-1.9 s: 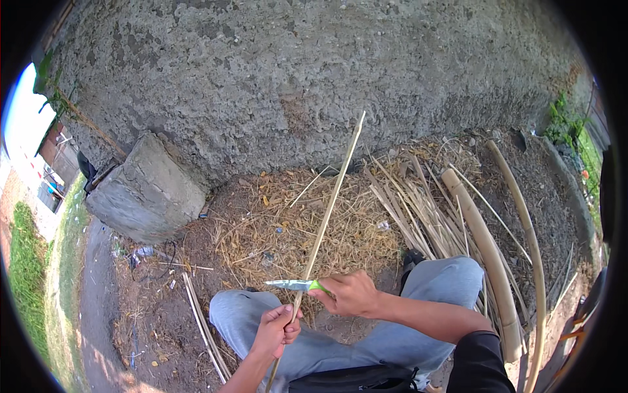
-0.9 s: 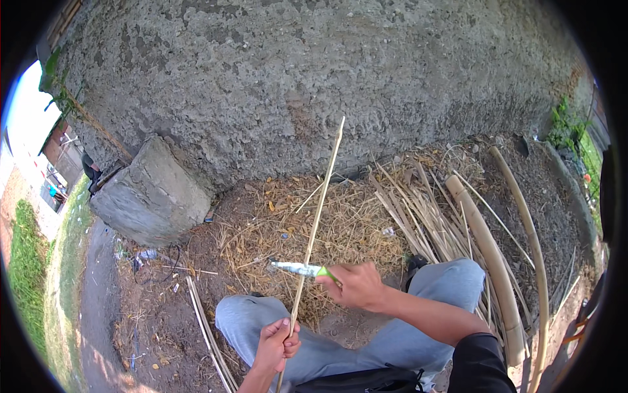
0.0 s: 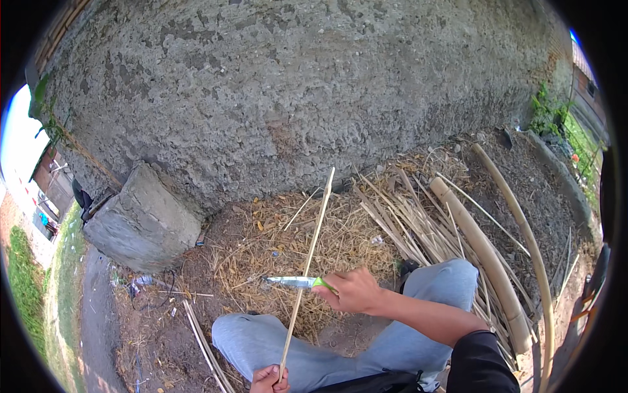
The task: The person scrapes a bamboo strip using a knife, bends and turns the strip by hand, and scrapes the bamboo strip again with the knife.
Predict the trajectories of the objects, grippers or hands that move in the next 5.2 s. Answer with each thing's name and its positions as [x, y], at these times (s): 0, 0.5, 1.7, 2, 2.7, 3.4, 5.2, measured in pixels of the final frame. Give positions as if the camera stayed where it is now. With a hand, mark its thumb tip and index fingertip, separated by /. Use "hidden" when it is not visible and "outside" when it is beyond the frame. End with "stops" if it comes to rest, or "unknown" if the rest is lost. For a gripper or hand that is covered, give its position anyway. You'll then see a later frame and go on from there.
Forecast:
thin flat bamboo strip: [305, 275] [312, 295] [310, 286] [313, 283] [298, 281] [298, 273] [311, 293]
green-handled knife: [312, 282] [355, 204] [360, 214] [357, 223] [343, 234] [308, 323] [347, 223]
left hand: [276, 366]/[283, 373] [275, 380]/[281, 389] [273, 377]/outside [275, 375]/[280, 391] [277, 364]/[284, 381] [283, 356]/[294, 363] [278, 374]/[286, 382]
right hand: [324, 270]/[335, 270] [347, 222]/[356, 228] [361, 219]/[369, 230] [357, 232]/[365, 239] [340, 253]/[348, 255] [314, 323]/[325, 315] [346, 232]/[356, 240]

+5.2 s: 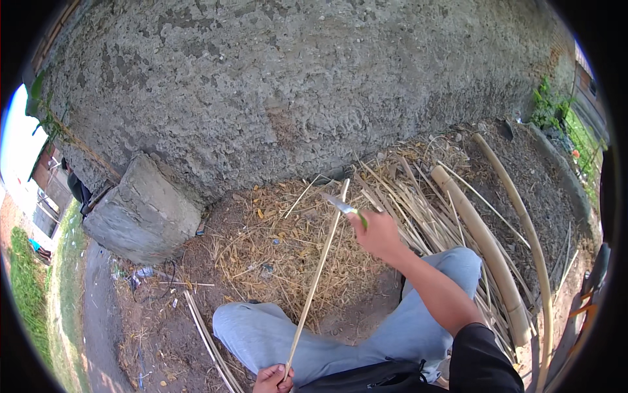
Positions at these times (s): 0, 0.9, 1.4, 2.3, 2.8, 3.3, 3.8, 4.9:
thin flat bamboo strip: [315, 282] [310, 260] [305, 271] [310, 261] [316, 253] [322, 264] [320, 264] [314, 270]
green-handled knife: [352, 211] [313, 303] [320, 265] [328, 255] [325, 271] [322, 278] [340, 229] [318, 290]
left hand: [281, 365]/[289, 373] [299, 336]/[297, 324] [291, 335]/[301, 334] [294, 338]/[306, 338] [294, 344]/[302, 345] [295, 350]/[301, 360] [291, 358]/[297, 366] [283, 372]/[287, 380]
right hand: [351, 220]/[361, 228] [318, 311]/[331, 304] [319, 278]/[333, 276] [331, 262]/[346, 262] [328, 271]/[342, 269] [327, 285]/[342, 278] [339, 240]/[354, 242] [325, 283]/[339, 275]

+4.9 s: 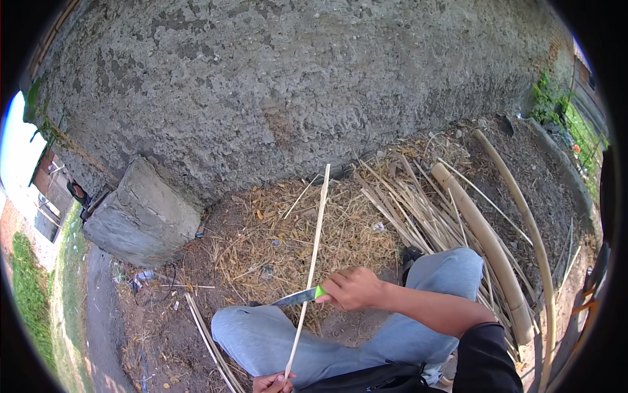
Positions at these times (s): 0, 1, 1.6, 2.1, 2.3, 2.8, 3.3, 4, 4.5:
thin flat bamboo strip: [311, 273] [316, 291] [246, 247] [252, 262] [302, 258] [295, 263] [291, 270] [301, 269] [302, 269]
green-handled knife: [314, 294] [347, 216] [388, 206] [369, 216] [323, 278] [315, 254] [311, 261] stops
left hand: [282, 376]/[287, 384] [281, 386]/outside [190, 376]/[188, 370] [209, 318]/[211, 319] [259, 319]/[265, 322] [279, 326]/[291, 333] [285, 317]/[298, 323] [290, 330]/[303, 337] [288, 347]/[300, 352]
right hand: [321, 287]/[335, 279] [349, 227]/[361, 232] [374, 211]/[374, 225] [370, 222]/[369, 239] [333, 280]/[337, 275] [321, 268]/[326, 260] [315, 272]/[321, 265] [318, 277]/[326, 270] [322, 263]/[329, 256]

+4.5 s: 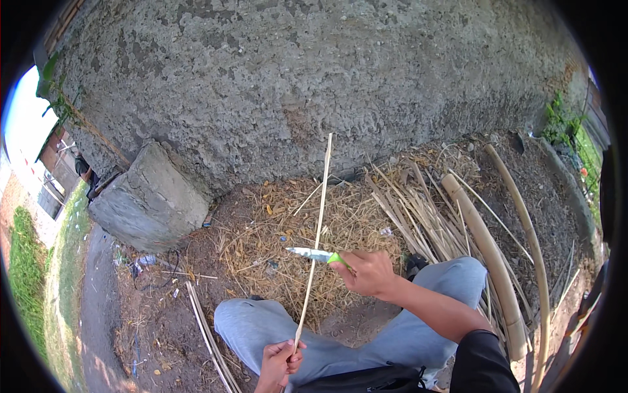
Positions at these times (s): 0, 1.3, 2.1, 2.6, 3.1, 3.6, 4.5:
thin flat bamboo strip: [313, 265] [318, 277] [313, 265] [333, 264] [324, 271] [320, 268] [319, 254]
green-handled knife: [330, 257] [347, 226] [326, 291] [352, 227] [337, 261] [341, 249] [334, 265]
left hand: [292, 342]/[303, 348] [282, 370]/[286, 384] [286, 361]/[297, 367] [298, 355]/[308, 361] [295, 355]/[304, 362] [293, 355]/[303, 363] [289, 352]/[298, 359]
right hand: [336, 261]/[343, 254] [350, 240]/[356, 234] [333, 296]/[339, 284] [355, 241]/[361, 239] [345, 261]/[351, 255] [346, 259]/[353, 252] [342, 265]/[350, 262]

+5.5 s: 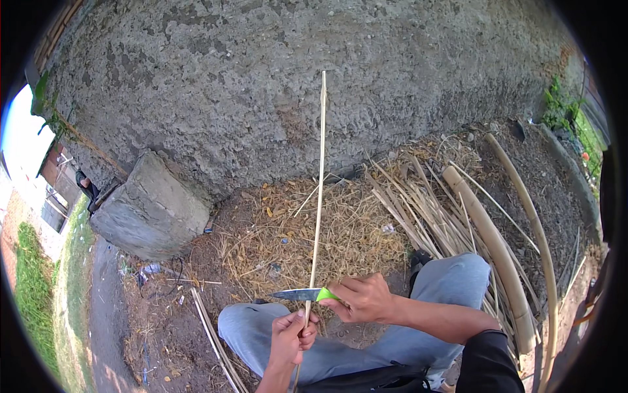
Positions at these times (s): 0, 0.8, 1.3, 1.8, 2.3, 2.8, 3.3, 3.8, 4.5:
thin flat bamboo strip: [317, 238] [314, 238] [317, 250] [318, 259] [318, 269] [310, 270] [321, 273] [337, 271] [337, 251]
green-handled knife: [318, 295] [327, 276] [340, 242] [357, 209] [346, 239] [343, 231] [351, 210] [396, 186] [404, 191]
left hand: [301, 310]/[315, 320] [292, 324]/[305, 335] [293, 339]/[304, 347] [287, 361]/[294, 370] [284, 365]/[290, 373] [280, 366]/[286, 377] [281, 370]/[287, 379] [290, 366]/[296, 376] [299, 349]/[295, 341]
right hand: [326, 301]/[334, 290] [334, 271]/[342, 262] [346, 245]/[354, 241] [360, 217]/[367, 219] [350, 249]/[358, 248] [353, 229]/[360, 228] [360, 213]/[370, 217] [401, 186]/[389, 205] [391, 199]/[386, 212]

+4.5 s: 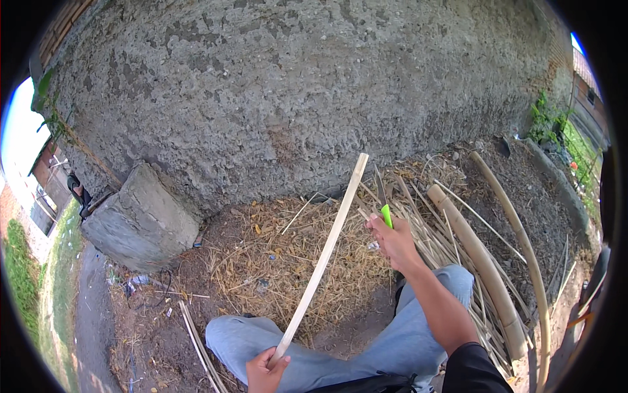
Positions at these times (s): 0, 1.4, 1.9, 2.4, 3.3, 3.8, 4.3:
thin flat bamboo strip: [322, 265] [301, 249] [291, 253] [294, 252] [287, 258] [288, 257] [300, 250]
green-handled knife: [385, 208] [414, 210] [402, 213] [396, 210] [390, 215] stops
left hand: [287, 358]/[283, 351] [274, 266]/[269, 254] [266, 268]/[261, 261] [273, 269]/[265, 259] [268, 268]/[264, 265] [262, 265]/[261, 270] [257, 266]/[255, 273]
right hand: [372, 216]/[368, 228] [390, 212]/[393, 222] [382, 213]/[380, 219] [379, 216]/[376, 210] [366, 219]/[368, 222] [365, 221]/[365, 222] [355, 229]/[364, 214]

